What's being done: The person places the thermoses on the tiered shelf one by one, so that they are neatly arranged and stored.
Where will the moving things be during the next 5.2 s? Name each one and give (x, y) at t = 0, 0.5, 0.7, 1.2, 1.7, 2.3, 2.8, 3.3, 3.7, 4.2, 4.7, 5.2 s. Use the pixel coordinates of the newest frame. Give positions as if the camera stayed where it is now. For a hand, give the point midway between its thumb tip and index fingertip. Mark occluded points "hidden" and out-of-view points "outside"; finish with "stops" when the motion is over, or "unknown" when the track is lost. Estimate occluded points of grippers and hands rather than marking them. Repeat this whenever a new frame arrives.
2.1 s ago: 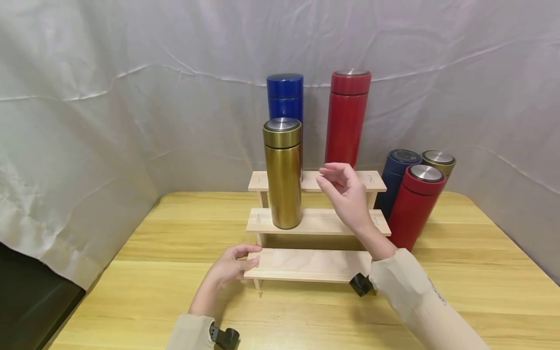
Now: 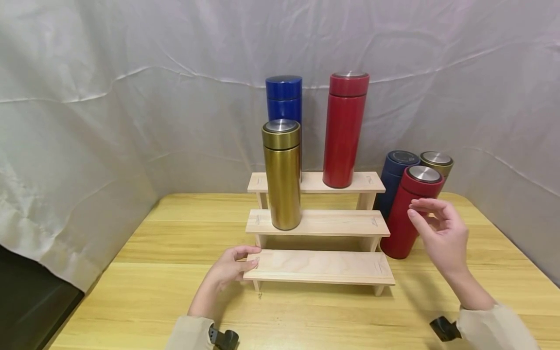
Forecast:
matte red thermos: (409, 212) (409, 212) (409, 212) (410, 212) (410, 212) (413, 213) (416, 211) (420, 201) (426, 192) (428, 179) (420, 170) (390, 171)
right hand: (417, 207) (436, 202) (436, 202) (425, 200) (421, 202) (421, 202) (424, 195) (427, 184) (430, 175) (431, 161) (426, 153) (396, 154)

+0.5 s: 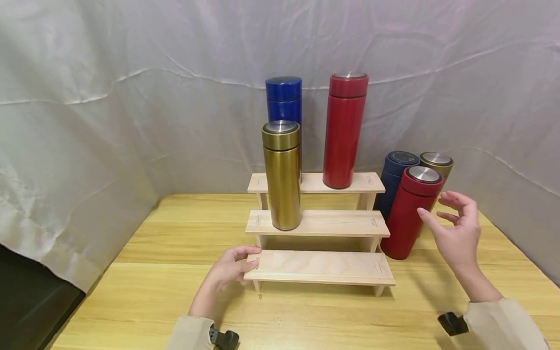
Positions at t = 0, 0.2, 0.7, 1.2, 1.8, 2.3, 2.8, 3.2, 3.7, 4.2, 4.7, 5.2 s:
matte red thermos: (410, 213) (410, 213) (408, 211) (409, 212) (412, 213) (414, 210) (418, 200) (424, 192) (426, 179) (418, 170) (389, 172) (365, 172)
right hand: (436, 202) (436, 202) (425, 201) (421, 203) (421, 203) (424, 195) (427, 185) (430, 175) (431, 161) (425, 153) (396, 155) (372, 155)

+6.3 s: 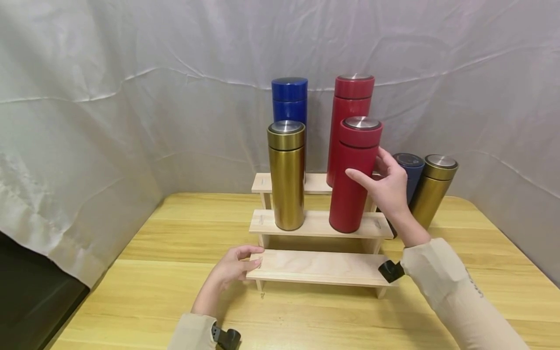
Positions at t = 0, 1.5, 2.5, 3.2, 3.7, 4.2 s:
right hand: (360, 159) (388, 175) (428, 191) (446, 180) (449, 173) (440, 180)

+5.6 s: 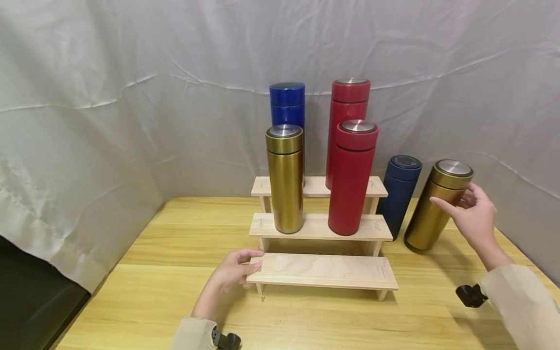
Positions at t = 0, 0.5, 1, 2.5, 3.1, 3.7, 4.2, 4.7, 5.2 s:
gold thermos: (437, 205) (441, 207) (443, 210) (403, 217) (370, 217) (331, 220) (305, 223) (290, 227) (283, 228)
right hand: (446, 190) (451, 192) (455, 196) (415, 204) (379, 205) (338, 210) (310, 214) (295, 218) (285, 217)

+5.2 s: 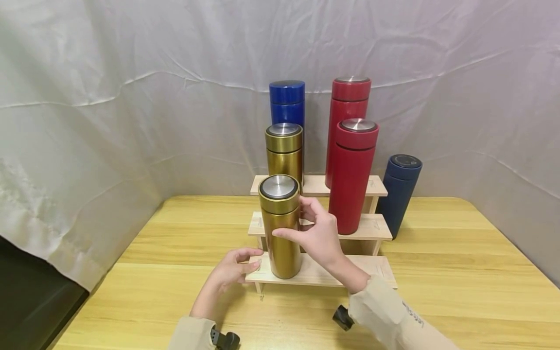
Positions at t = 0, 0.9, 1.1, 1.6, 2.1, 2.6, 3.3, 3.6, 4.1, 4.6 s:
right hand: (285, 216) (285, 210) (287, 209) (290, 209) (308, 214) (328, 218) (354, 221) (367, 223) (392, 215) (406, 202)

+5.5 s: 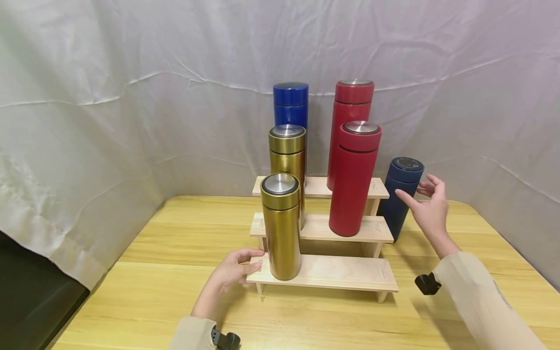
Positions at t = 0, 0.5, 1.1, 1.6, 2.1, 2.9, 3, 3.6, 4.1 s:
matte navy thermos: (397, 199) (398, 199) (401, 201) (408, 204) (415, 207) (426, 210) (427, 211) (426, 216) (403, 223)
right hand: (414, 183) (407, 183) (407, 185) (417, 191) (423, 188) (434, 189) (434, 191) (433, 196) (414, 204)

